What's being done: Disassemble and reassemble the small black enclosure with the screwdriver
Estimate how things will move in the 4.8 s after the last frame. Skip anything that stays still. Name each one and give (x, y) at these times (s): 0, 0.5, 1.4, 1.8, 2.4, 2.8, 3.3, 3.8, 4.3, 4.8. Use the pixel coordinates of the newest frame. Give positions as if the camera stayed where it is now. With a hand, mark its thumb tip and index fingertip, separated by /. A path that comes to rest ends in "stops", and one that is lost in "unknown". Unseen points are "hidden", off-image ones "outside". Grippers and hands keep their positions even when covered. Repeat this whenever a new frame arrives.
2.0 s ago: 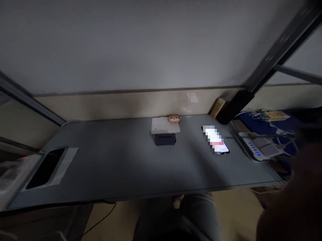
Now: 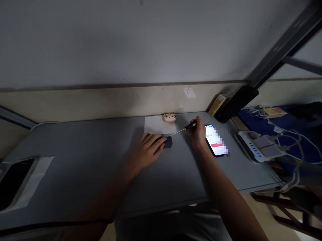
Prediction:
left hand: (161, 143)/(167, 140) (163, 143)/(170, 136) (162, 145)/(172, 136) (161, 144)/(171, 135) (161, 144)/(170, 135) (161, 144)/(171, 137) (160, 144)/(171, 138) (161, 144)/(170, 138) (150, 137)/(155, 138) (154, 144)/(156, 138)

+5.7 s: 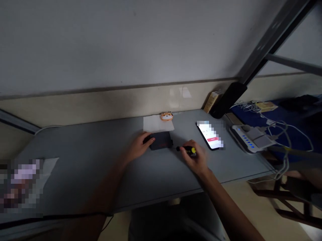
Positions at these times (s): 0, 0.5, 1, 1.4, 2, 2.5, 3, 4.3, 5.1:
black and yellow screwdriver: (182, 149) (185, 147) (185, 150) (187, 148) (170, 153) (169, 153) (189, 149) hidden (175, 120)
small black enclosure body: (160, 141) (161, 141) (161, 141) (161, 141) (161, 141) (162, 141) (162, 141) (160, 141) (156, 146)
left hand: (154, 138)/(155, 136) (154, 138)/(154, 138) (154, 138)/(156, 135) (153, 138)/(157, 136) (152, 138)/(158, 135) (152, 138)/(158, 136) (156, 142)/(162, 142) (151, 127)/(151, 129) (150, 144)/(155, 139)
right hand: (180, 147)/(181, 149) (185, 145)/(186, 147) (186, 146)/(187, 148) (189, 145)/(189, 147) (171, 152)/(171, 152) (171, 152)/(171, 153) (193, 144)/(194, 147) unknown

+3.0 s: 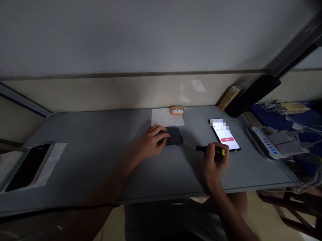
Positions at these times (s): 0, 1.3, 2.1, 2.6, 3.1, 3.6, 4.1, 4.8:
black and yellow screwdriver: (202, 149) hidden (188, 115) (183, 125) (182, 130) (174, 136) (173, 139) (176, 138)
small black enclosure body: (171, 136) (168, 136) (163, 141) (154, 144) (155, 144) (156, 143) (157, 143) (159, 144)
left hand: (165, 137)/(171, 138) (160, 120)/(159, 122) (158, 139)/(163, 133) (154, 132)/(162, 134) (158, 137)/(164, 135) (159, 135)/(164, 135) (163, 140)/(166, 142) (166, 143)/(168, 144)

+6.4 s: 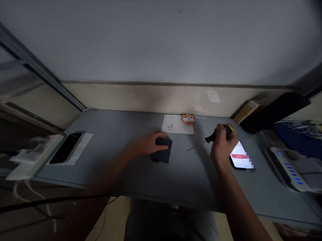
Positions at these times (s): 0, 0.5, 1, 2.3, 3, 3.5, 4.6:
black and yellow screwdriver: (210, 138) (196, 144) (180, 153) (195, 137) (192, 128) stops
small black enclosure body: (162, 150) (174, 149) (172, 147) (175, 147) stops
left hand: (168, 147)/(169, 140) (168, 159)/(172, 141) (171, 157)/(174, 139) (174, 153)/(177, 148) stops
right hand: (217, 124)/(216, 133) (195, 134)/(199, 141) (174, 148)/(177, 150) (187, 132)/(188, 134) (194, 123)/(194, 122) (202, 116)/(196, 126) (200, 117)/(194, 124)

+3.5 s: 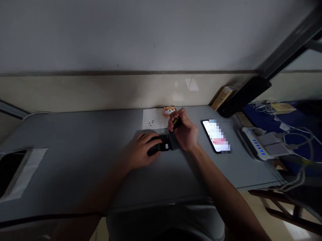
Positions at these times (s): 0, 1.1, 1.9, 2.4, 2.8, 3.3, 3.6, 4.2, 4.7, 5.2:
black and yellow screwdriver: (176, 125) (175, 123) (175, 124) (175, 131) (167, 137) (187, 124) (184, 126) (175, 127) (173, 126) (166, 121)
left hand: (159, 150)/(163, 143) (159, 150)/(162, 144) (159, 150)/(162, 143) (157, 151)/(160, 143) (158, 152)/(158, 145) (157, 132)/(158, 134) (165, 121)/(166, 123) (161, 150)/(164, 138) (161, 149)/(164, 144) (161, 150)/(162, 146)
right hand: (182, 108)/(177, 120) (180, 109)/(175, 117) (182, 109)/(173, 116) (180, 119)/(176, 126) (168, 128)/(167, 133) (193, 108)/(194, 117) (189, 111)/(190, 118) (176, 119)/(179, 125) (176, 116)/(177, 122) (170, 105)/(167, 116)

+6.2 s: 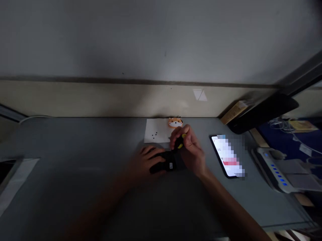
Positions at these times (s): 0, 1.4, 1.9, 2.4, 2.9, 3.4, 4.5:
black and yellow screwdriver: (179, 143) (178, 148) (176, 149) (182, 142) (184, 147) (181, 143) (179, 144)
right hand: (186, 131)/(180, 139) (188, 130)/(180, 138) (184, 135)/(182, 141) (188, 127)/(184, 138) (192, 129)/(184, 140) (193, 125)/(180, 137) (190, 127)/(179, 137)

